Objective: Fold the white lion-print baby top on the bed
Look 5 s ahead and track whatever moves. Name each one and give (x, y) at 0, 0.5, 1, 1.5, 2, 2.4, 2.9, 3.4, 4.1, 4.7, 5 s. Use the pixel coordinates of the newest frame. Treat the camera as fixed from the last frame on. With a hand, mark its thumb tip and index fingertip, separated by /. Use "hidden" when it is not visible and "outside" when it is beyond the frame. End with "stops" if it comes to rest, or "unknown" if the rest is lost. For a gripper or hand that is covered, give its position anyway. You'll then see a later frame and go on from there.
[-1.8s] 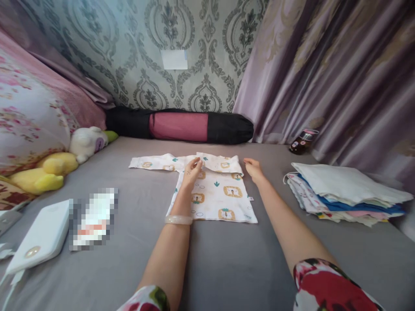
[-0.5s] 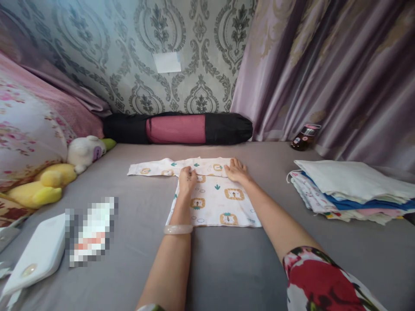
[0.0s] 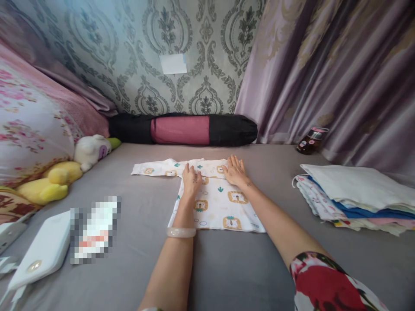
left hand: (199, 172)/(197, 167) (202, 175)/(202, 174) (201, 176)/(202, 175) (200, 174)/(201, 171) (198, 173)/(195, 165) (187, 173)/(186, 164) (177, 171)/(173, 168) (157, 174)/(151, 174) (148, 168)/(154, 166) (156, 152)/(156, 147) (174, 150)/(176, 144)
right hand: (224, 166)/(230, 159) (223, 167)/(229, 160) (212, 167)/(216, 161) (208, 168)/(211, 161) (198, 168)/(199, 162) (197, 168)/(199, 162) (190, 169)/(192, 162) (172, 173)/(170, 168) (166, 175)/(157, 174) (182, 169)/(183, 165) (181, 167)/(183, 166)

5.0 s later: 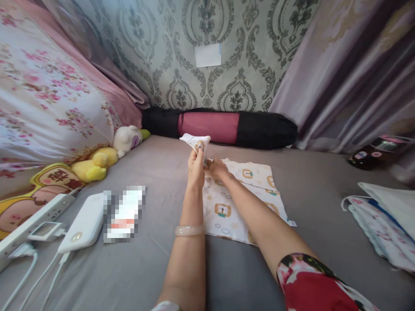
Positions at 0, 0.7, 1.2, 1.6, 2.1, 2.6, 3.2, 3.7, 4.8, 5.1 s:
left hand: (201, 148)/(204, 141) (247, 179)/(253, 172) (216, 170)/(220, 164) (215, 174)/(213, 167) (213, 173)/(210, 167) (206, 171)/(205, 171) (239, 173)/(235, 165) (225, 169)/(222, 162) (204, 201)/(200, 187) (200, 213)/(195, 202)
right hand: (204, 166)/(206, 164) (258, 163)/(253, 168) (254, 169)/(254, 165) (260, 173)/(261, 164) (267, 174)/(270, 165) (272, 174)/(271, 165) (244, 177)/(240, 171) (253, 175)/(254, 169) (274, 220)/(274, 203) (290, 244)/(290, 228)

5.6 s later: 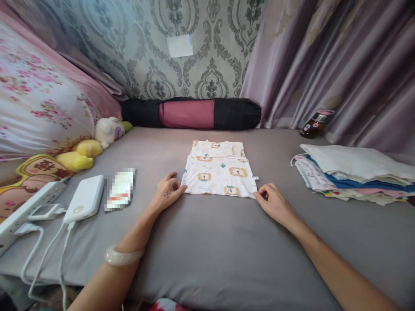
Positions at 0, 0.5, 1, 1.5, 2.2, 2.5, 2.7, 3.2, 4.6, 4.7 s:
white lion-print baby top: (219, 169) (220, 169) (219, 168) (220, 176) (221, 162) (221, 159) stops
left hand: (186, 185)/(179, 190) (183, 180)/(186, 181) (182, 183)/(187, 180) (180, 193)/(185, 192) (190, 152)/(191, 158) (192, 148)/(192, 152) (193, 146)/(193, 149) (193, 146)/(192, 150) (212, 156)/(211, 149) (212, 155)/(211, 149)
right hand: (257, 193)/(260, 197) (260, 192)/(253, 187) (258, 189)/(253, 185) (267, 201)/(261, 201) (253, 156)/(252, 158) (249, 150)/(249, 152) (247, 148)/(249, 149) (246, 149)/(248, 150) (215, 157)/(213, 149) (215, 156)/(214, 149)

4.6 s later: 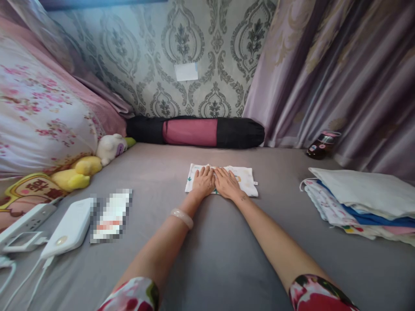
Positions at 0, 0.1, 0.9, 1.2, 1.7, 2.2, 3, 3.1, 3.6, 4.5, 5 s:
left hand: (213, 177)/(213, 169) (213, 176)/(212, 169) (207, 176)/(201, 169) (201, 178)/(196, 171) (202, 181)/(200, 173) (202, 182)/(200, 173) (217, 176)/(219, 169) (218, 177)/(219, 170) (216, 176)/(212, 168) (205, 176)/(200, 170) (198, 179)/(196, 173)
right hand: (216, 178)/(214, 169) (217, 178)/(216, 169) (237, 178)/(241, 170) (242, 179)/(247, 172) (235, 176)/(238, 168) (234, 177)/(237, 170) (221, 176)/(220, 168) (221, 177)/(220, 169) (223, 176)/(223, 168) (234, 177)/(237, 170) (234, 177)/(237, 170)

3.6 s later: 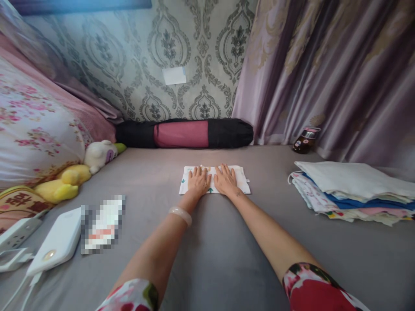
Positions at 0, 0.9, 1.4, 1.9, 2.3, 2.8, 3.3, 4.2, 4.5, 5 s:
left hand: (210, 176)/(206, 169) (199, 176)/(194, 171) (192, 180)/(190, 174) (183, 180)/(181, 174) (183, 180)/(181, 176) (181, 180)/(180, 176) (181, 179)/(181, 177) (179, 178)/(180, 175) (178, 177)/(179, 173) (184, 179)/(184, 173)
right hand: (216, 176)/(216, 167) (227, 175)/(229, 168) (227, 175)/(230, 169) (227, 175)/(230, 168) (214, 176)/(217, 169) (210, 176)/(211, 169) (200, 177)/(202, 169) (189, 176)/(192, 170) (181, 176)/(182, 170) (187, 174)/(187, 168)

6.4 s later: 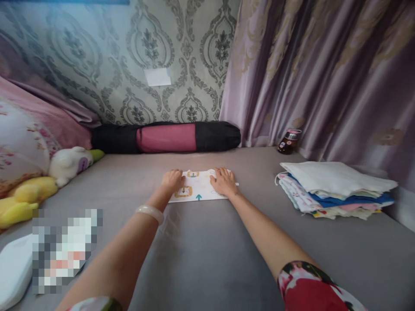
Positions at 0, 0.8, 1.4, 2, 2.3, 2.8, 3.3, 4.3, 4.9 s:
white lion-print baby top: (202, 185) (202, 185) (203, 181) (204, 179) (204, 193) stops
left hand: (184, 176)/(182, 179) (185, 175)/(184, 174) (179, 166)/(183, 165) (178, 178)/(180, 175) (174, 201)/(180, 200) (181, 200)/(185, 198) (203, 190)/(203, 183) (191, 188)/(186, 185) (179, 195)/(177, 187)
right hand: (212, 177)/(215, 169) (217, 174)/(216, 172) (224, 168)/(220, 166) (234, 176)/(224, 175) (236, 197)/(221, 194) (225, 201)/(222, 204) (205, 191)/(203, 182) (218, 186)/(222, 179) (226, 190)/(231, 180)

